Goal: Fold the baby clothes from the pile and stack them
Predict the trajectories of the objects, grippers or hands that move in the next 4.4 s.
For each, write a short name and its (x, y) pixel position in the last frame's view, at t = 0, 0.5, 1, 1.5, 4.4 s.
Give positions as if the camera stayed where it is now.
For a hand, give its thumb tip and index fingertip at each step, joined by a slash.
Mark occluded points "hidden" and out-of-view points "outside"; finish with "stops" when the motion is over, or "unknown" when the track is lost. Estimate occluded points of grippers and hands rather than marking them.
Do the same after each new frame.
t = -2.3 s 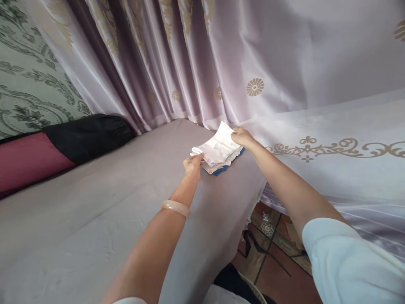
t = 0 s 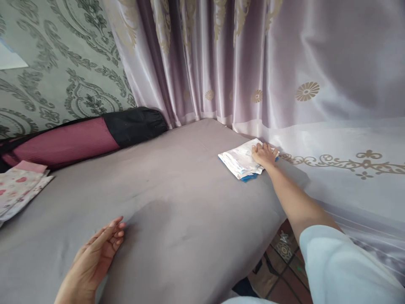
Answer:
pink heart-print long-sleeve baby shirt: (18, 184) (18, 184) (18, 184) (18, 184) outside
left hand: (119, 226)/(122, 219) (118, 227)/(120, 220) (123, 221)/(123, 219) (111, 216)/(112, 217) (22, 184)/(38, 179)
right hand: (255, 145)/(257, 145) (229, 152)/(232, 149) (230, 153)/(232, 151) (195, 176)/(198, 168) (159, 206)/(157, 198)

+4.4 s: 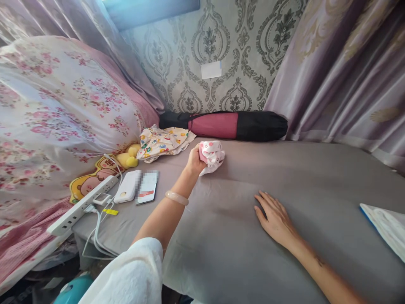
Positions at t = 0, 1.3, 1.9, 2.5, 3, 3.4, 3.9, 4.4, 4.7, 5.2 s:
pink heart-print long-sleeve baby shirt: (212, 156) (243, 170) (251, 176) (272, 208) (277, 175) (261, 164) (277, 161) (268, 189) (266, 180) (268, 147)
left hand: (205, 142)/(210, 142) (240, 189)/(237, 188) (234, 180)/(237, 180) (221, 146)/(219, 144) (223, 113)/(218, 115) unknown
right hand: (257, 207)/(254, 197) (260, 157)/(262, 158) (270, 163)/(272, 166) outside/(365, 166) (375, 121)/(359, 123) (332, 114)/(332, 127) (376, 140)/(338, 146) (333, 147)/(330, 151) (335, 145)/(322, 147) (354, 107)/(335, 115)

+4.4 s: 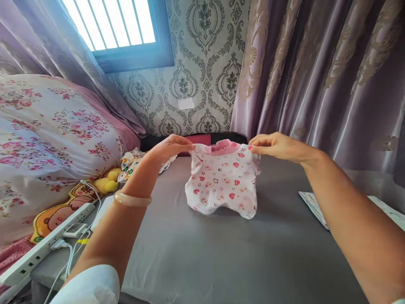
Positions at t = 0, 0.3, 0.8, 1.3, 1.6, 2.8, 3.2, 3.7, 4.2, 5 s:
pink heart-print long-sleeve baby shirt: (223, 179) (221, 173) (222, 154) (219, 160) (220, 163) (224, 214) (222, 217) (219, 210) (218, 204) (217, 199)
left hand: (197, 148)/(193, 149) (200, 146)/(198, 148) (192, 130)/(192, 131) (189, 131)/(190, 134) (187, 131)/(188, 131) (197, 169)/(197, 170) (200, 175)/(199, 176) (200, 173)/(199, 175) (201, 171)/(200, 174) (187, 186)/(182, 188)
right hand: (251, 150)/(255, 153) (251, 149)/(252, 152) (256, 130)/(255, 133) (252, 130)/(253, 133) (256, 129)/(255, 128) (248, 167)/(246, 167) (241, 175)/(242, 176) (236, 174)/(237, 175) (235, 172)/(236, 174) (259, 190)/(264, 196)

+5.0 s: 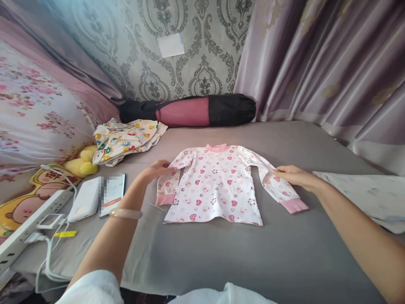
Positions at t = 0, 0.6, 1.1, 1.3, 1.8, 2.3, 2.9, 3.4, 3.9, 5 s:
left hand: (178, 169)/(173, 169) (156, 168)/(155, 166) (158, 149)/(157, 143) (162, 155)/(158, 150) (180, 161)/(175, 154) (262, 229)/(256, 225) (270, 220)/(264, 222) (213, 190)/(214, 180) (190, 187)/(184, 175) (217, 153)/(209, 148)
right hand: (267, 172)/(270, 177) (300, 168)/(293, 163) (305, 150)/(298, 150) (299, 151)/(295, 151) (285, 155)/(281, 150) (259, 166)/(252, 167) (260, 164)/(252, 164) (219, 189)/(219, 176) (242, 184)/(251, 171) (223, 154)/(226, 148)

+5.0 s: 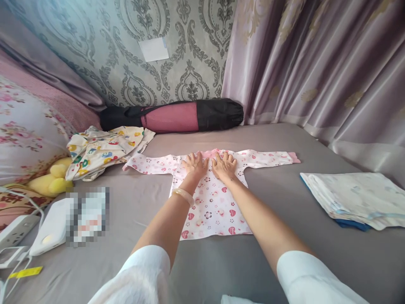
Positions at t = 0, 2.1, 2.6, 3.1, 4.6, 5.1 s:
pink heart-print long-sleeve baby shirt: (212, 194) (212, 194) (214, 194) (215, 194) (236, 187) (230, 190)
left hand: (207, 159)/(199, 154) (196, 163)/(191, 157) unknown

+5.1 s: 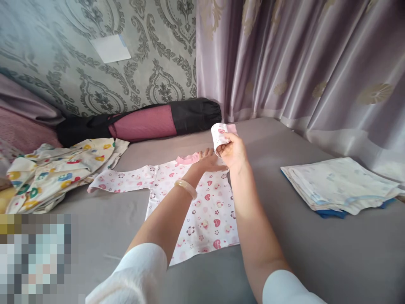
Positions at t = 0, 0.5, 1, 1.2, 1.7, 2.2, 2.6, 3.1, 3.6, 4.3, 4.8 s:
pink heart-print long-sleeve baby shirt: (201, 205) (189, 209) (189, 206) (191, 204) stops
left hand: (228, 168)/(221, 151) (174, 161)/(173, 158) (169, 166)/(169, 164) (163, 165)/(165, 163) (171, 175)/(176, 170) (166, 173)/(167, 164) (164, 174)/(167, 165) (165, 172)/(166, 163) (165, 173)/(165, 162) (179, 174)/(177, 166) (178, 173)/(170, 165)
right hand: (222, 133)/(224, 132) (195, 149)/(196, 149) (185, 167)/(180, 162) (181, 175)/(171, 172) (197, 158)/(189, 156) (225, 149)/(223, 141) (203, 162)/(203, 153) (201, 163)/(208, 155) (210, 159)/(219, 153) (184, 172)/(184, 163) (203, 162)/(210, 154)

